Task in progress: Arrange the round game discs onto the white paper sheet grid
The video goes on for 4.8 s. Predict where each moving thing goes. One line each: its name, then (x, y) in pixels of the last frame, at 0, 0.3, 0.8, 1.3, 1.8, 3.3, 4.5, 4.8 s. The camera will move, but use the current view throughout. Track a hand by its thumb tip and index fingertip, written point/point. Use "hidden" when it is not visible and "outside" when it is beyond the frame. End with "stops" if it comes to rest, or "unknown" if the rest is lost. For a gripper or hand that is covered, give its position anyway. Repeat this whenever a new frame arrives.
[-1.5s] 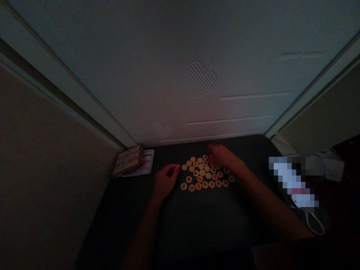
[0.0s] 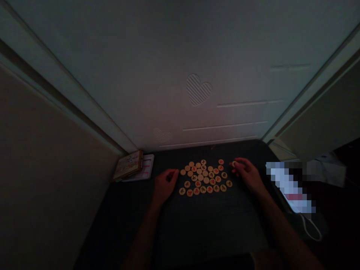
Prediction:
wooden disc with black character: (234, 164) (229, 168) stops
wooden disc with red character: (183, 173) (183, 173) (183, 173) (183, 172) (177, 170) (173, 170) stops
right hand: (235, 164)/(234, 160) (230, 168)/(228, 166) (229, 169)/(228, 168) (233, 166)/(231, 165) stops

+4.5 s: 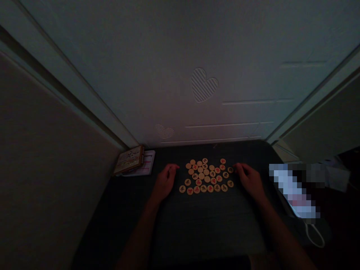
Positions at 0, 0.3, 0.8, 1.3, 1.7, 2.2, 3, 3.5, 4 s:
wooden disc with red character: (173, 168) (172, 169) (175, 168) (182, 171) (185, 175) stops
left hand: (175, 168)/(179, 169) (173, 169)/(176, 165) (177, 168)/(179, 165) (182, 171)/(182, 169) (185, 175)/(187, 174) (185, 173)/(185, 173) (181, 170)/(183, 172) stops
right hand: (237, 165)/(233, 166) (237, 165)/(234, 167) (237, 165)/(233, 167) (237, 165)/(233, 167) (237, 165)/(233, 167) (237, 165)/(233, 167) (233, 169)/(232, 167) (207, 182)/(207, 182) (206, 181)/(206, 177)

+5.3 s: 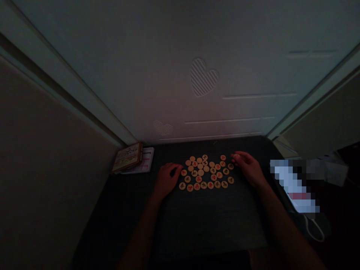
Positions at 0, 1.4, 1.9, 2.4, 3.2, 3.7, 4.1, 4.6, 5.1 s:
wooden disc with red character: (233, 156) (230, 160) (230, 160) (230, 160) (230, 160) (230, 160) (229, 160) (229, 161) (229, 167)
left hand: (181, 167)/(183, 169) (181, 167)/(183, 169) (181, 168)/(183, 169) (188, 173)/(189, 170) (190, 175)/(195, 171) (186, 175)/(195, 172) (189, 177)/(196, 173) stops
right hand: (236, 157)/(235, 153) (229, 158)/(230, 158) (235, 156)/(233, 156) (235, 156)/(232, 157) (234, 156)/(232, 157) (233, 157)/(231, 158) (231, 159)/(228, 159) (231, 160)/(228, 159) (231, 161)/(228, 161)

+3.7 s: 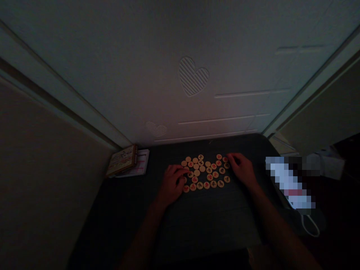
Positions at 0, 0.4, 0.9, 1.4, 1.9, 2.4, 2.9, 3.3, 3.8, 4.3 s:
wooden disc with black character: (227, 166) (227, 166) (227, 166) (229, 172) (234, 180) stops
wooden disc with red character: (226, 159) (225, 159) (225, 160) (225, 166) (224, 171) (224, 171) (227, 174) hidden hidden hidden
wooden disc with red character: (219, 157) (219, 157) (219, 157) (219, 157) (219, 157) (220, 158) (223, 167) hidden hidden hidden
wooden disc with red character: (219, 163) (219, 163) (219, 163) (219, 163) (219, 163) (219, 163) (219, 171) stops
left hand: (182, 177)/(191, 173) (185, 178)/(192, 174) (184, 178)/(191, 173) (185, 178)/(191, 175) (184, 178)/(191, 177) (185, 178)/(192, 175) (184, 178)/(191, 175) (183, 179)/(191, 176) (180, 176)/(187, 170) (170, 170)/(177, 165)
right hand: (229, 156)/(227, 156) (227, 158)/(224, 158) (227, 159)/(224, 158) (227, 160)/(225, 161) (227, 161)/(224, 162) (225, 157)/(217, 158) (227, 162)/(219, 164) (220, 166)/(212, 167) (220, 165)/(214, 167) (207, 167)/(207, 164)

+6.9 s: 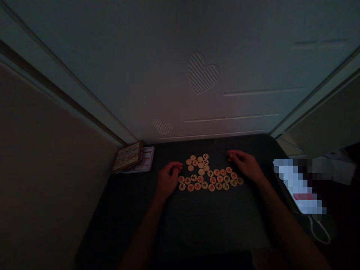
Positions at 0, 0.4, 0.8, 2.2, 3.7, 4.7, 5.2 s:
wooden disc with red character: (231, 154) (230, 155) (232, 155) (226, 162) (224, 167) stops
wooden disc with black character: (191, 168) (191, 168) (191, 168) (191, 168) (191, 168) (189, 167) (175, 159)
left hand: (176, 168)/(182, 166) (176, 168)/(182, 165) (176, 168)/(181, 166) (176, 168)/(182, 165) (177, 168)/(182, 165) (192, 170)/(188, 170) (178, 158)/(179, 155)
right hand: (231, 156)/(228, 153) (232, 155)/(227, 153) (232, 155)/(229, 153) (224, 162)/(223, 161) (229, 158)/(225, 161) stops

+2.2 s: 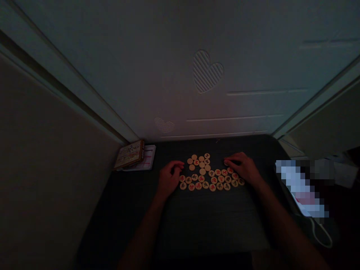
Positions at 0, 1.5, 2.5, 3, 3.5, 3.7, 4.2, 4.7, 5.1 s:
wooden disc with black character: (192, 167) (192, 167) (191, 166) (177, 158) (177, 159) (176, 158) stops
left hand: (178, 167)/(183, 164) (178, 167)/(184, 164) (193, 169)/(190, 169) (179, 157)/(180, 154) (185, 160)/(184, 152) (181, 156)/(182, 151) (175, 152)/(178, 153) (177, 155)/(179, 151) (178, 155)/(178, 153)
right hand: (226, 162)/(224, 161) (231, 158)/(227, 161) stops

